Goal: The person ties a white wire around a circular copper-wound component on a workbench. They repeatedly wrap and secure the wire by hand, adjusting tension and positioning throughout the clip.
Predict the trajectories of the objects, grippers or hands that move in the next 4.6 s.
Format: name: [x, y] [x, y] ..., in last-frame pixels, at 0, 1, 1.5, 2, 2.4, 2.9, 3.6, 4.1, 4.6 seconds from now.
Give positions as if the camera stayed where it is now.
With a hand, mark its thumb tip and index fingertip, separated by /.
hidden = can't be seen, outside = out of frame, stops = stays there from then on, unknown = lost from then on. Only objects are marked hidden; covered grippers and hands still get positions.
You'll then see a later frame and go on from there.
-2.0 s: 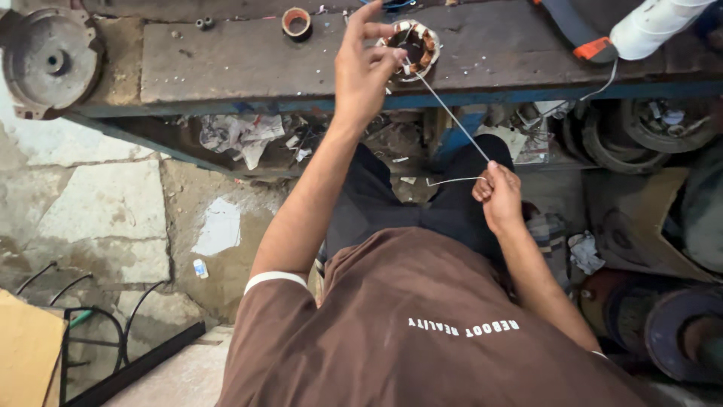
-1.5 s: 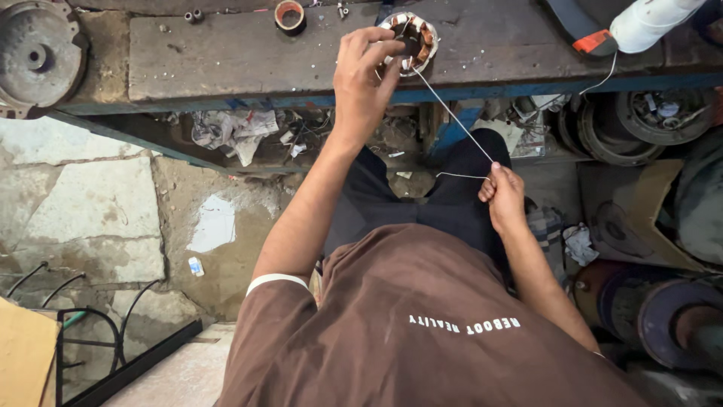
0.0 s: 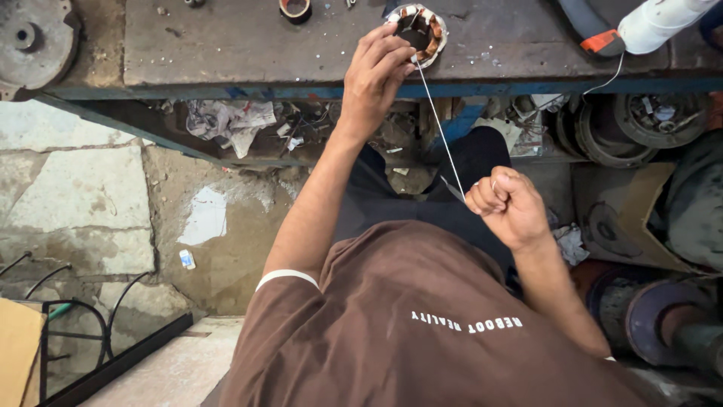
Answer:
white binding wire: [441, 130] [438, 128] [439, 127] [442, 127] [425, 118] [442, 113] [424, 114] [395, 108] [393, 119]
left hand: [410, 65]/[409, 50] [414, 51]/[411, 46] [409, 53]/[410, 44] [419, 57]/[417, 49] [471, 192]/[474, 167] [350, 78]/[367, 83] [410, 108]/[417, 123] [397, 136]/[395, 142] [379, 131]/[384, 140]
right hand: [503, 176]/[509, 200] [478, 174]/[478, 195] [493, 168]/[494, 191] [475, 196]/[480, 217] [495, 182]/[490, 186] [540, 157]/[534, 161] [503, 160]/[494, 163] [502, 41]/[498, 31] outside

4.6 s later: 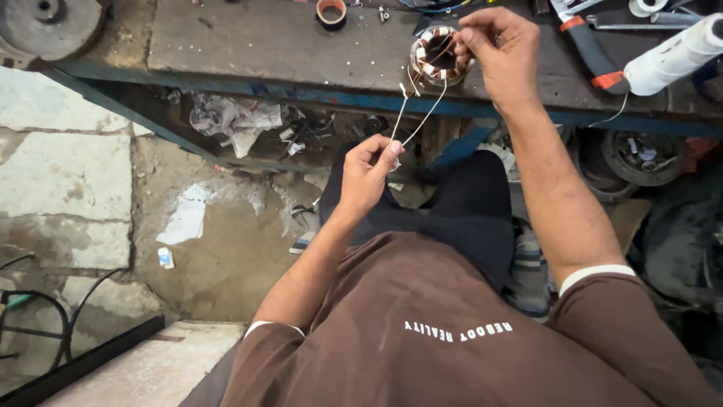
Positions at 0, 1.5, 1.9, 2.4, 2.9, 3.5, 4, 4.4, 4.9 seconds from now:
white binding wire: [411, 135] [406, 134] [408, 136] [407, 135] [406, 139] [406, 136] [408, 131] [411, 130] [455, 99]
left hand: [398, 144]/[400, 154] [389, 149]/[393, 158] [390, 150]/[393, 160] [389, 151]/[393, 162] [389, 152]/[393, 163] [387, 150]/[390, 160] [384, 143]/[386, 153] [384, 130]/[389, 138] [461, 63]/[479, 39]
right hand: [462, 28]/[462, 23] [443, 43]/[439, 34] [440, 46]/[434, 38] [440, 45]/[433, 38] [436, 54]/[433, 48] [435, 61]/[437, 56] [447, 87]/[455, 93] [450, 97]/[451, 107] [510, 203]/[508, 207]

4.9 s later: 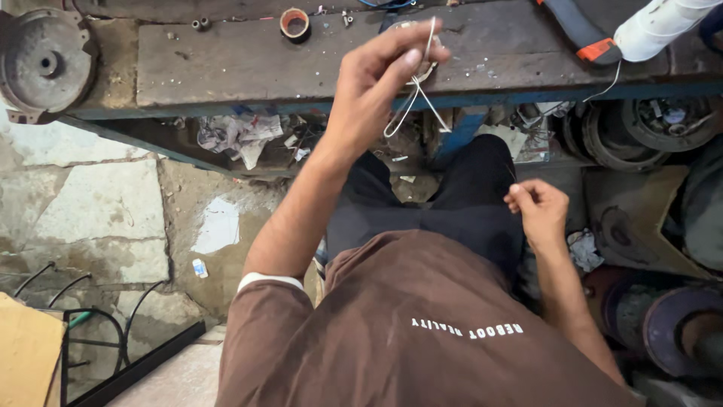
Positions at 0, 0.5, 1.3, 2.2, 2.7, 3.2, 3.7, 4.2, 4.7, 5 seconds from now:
white binding wire: [416, 93] [453, 105] [451, 120] [434, 120] [441, 140] [446, 142] [439, 150] [439, 152] [447, 137] [455, 142]
left hand: [415, 55]/[432, 27] [422, 19]/[443, 3] [418, 34]/[428, 9] [412, 40]/[405, 24] [424, 75]/[429, 47] [407, 75]/[409, 52] [410, 74]/[409, 62] [407, 72]/[409, 62] [413, 74]/[413, 63] [418, 88]/[411, 61]
right hand: [514, 187]/[512, 192] [544, 213]/[541, 217] [568, 172]/[574, 167] [450, 176]/[447, 189] [462, 191]/[461, 205] [483, 214]/[482, 224] [478, 227]/[476, 233] [504, 205]/[497, 210] [530, 218]/[531, 240] [523, 227]/[520, 246]

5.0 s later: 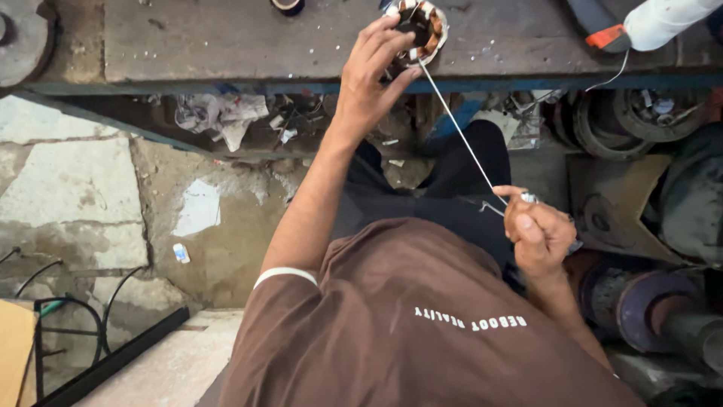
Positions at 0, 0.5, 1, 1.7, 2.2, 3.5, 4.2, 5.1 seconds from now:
white binding wire: [456, 127] [449, 128] [445, 128] [460, 135] [447, 128] [442, 124] [442, 132] [450, 130]
left hand: [418, 68]/[412, 38] [415, 66]/[411, 40] [413, 55]/[415, 43] [470, 337]/[505, 320] outside/[588, 399] outside/[547, 356] [567, 389]/[599, 351] [525, 213]/[512, 201]
right hand: [525, 216]/[519, 235] [502, 199]/[499, 221] [493, 194]/[496, 216] [523, 181]/[518, 206] [512, 174]/[508, 197] [502, 170]/[497, 194] [497, 174]/[494, 197] [507, 167]/[502, 190]

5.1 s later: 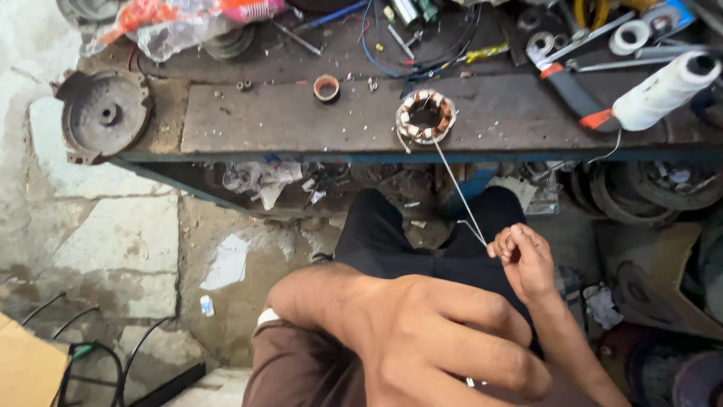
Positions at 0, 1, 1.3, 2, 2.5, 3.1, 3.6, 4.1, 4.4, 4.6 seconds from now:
white binding wire: [460, 192] [457, 203] [458, 193] [446, 213] [440, 220] [402, 179] [401, 200] [402, 200] [396, 202] [396, 206]
left hand: [518, 271]/[502, 260] [390, 396]/[436, 382] outside/[353, 406] [467, 260]/[469, 237] [383, 182]/[379, 167] [395, 196]/[394, 215] [413, 240]/[411, 246] [411, 245]/[408, 249] [401, 249]/[396, 253] [399, 251]/[394, 259]
right hand: [516, 227]/[513, 249] [503, 234]/[500, 253] [505, 225]/[504, 245] [495, 247]/[487, 254] [534, 235]/[522, 245] [498, 205]/[493, 200] [470, 126]/[466, 121] [426, 108]/[428, 103] [426, 112]/[423, 106] [432, 120]/[426, 114]

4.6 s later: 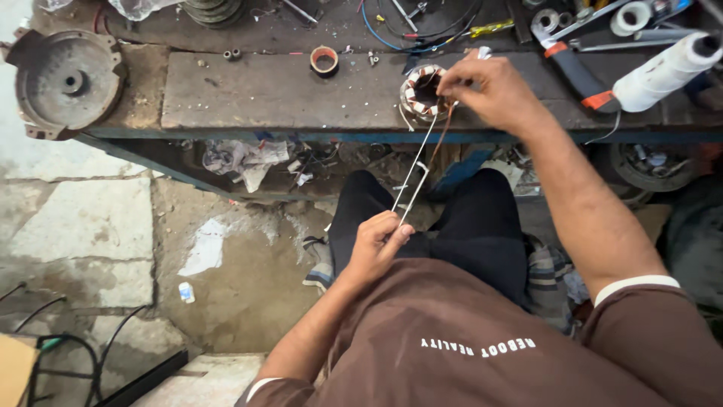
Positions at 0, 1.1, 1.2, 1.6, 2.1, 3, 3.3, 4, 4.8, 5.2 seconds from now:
white binding wire: [407, 179] [395, 158] [393, 152] [399, 156] [401, 160] [411, 136] [460, 93] [492, 117] [509, 149] [475, 163]
left hand: [410, 225]/[403, 233] [374, 187]/[377, 189] [374, 186]/[377, 187] [374, 184]/[377, 187] [376, 183]/[378, 185] [378, 108]/[390, 122] [439, 43]/[452, 31] [453, 33]/outside [465, 25]/outside [446, 62]/[437, 17]
right hand: [448, 88]/[442, 82] [431, 112]/[450, 115] [429, 114]/[448, 118] [433, 113]/[445, 110] [434, 115]/[440, 111] [496, 122]/[499, 126] [549, 167]/[548, 168] [582, 208]/[586, 204] [633, 249]/[636, 244] [620, 235]/[630, 232]

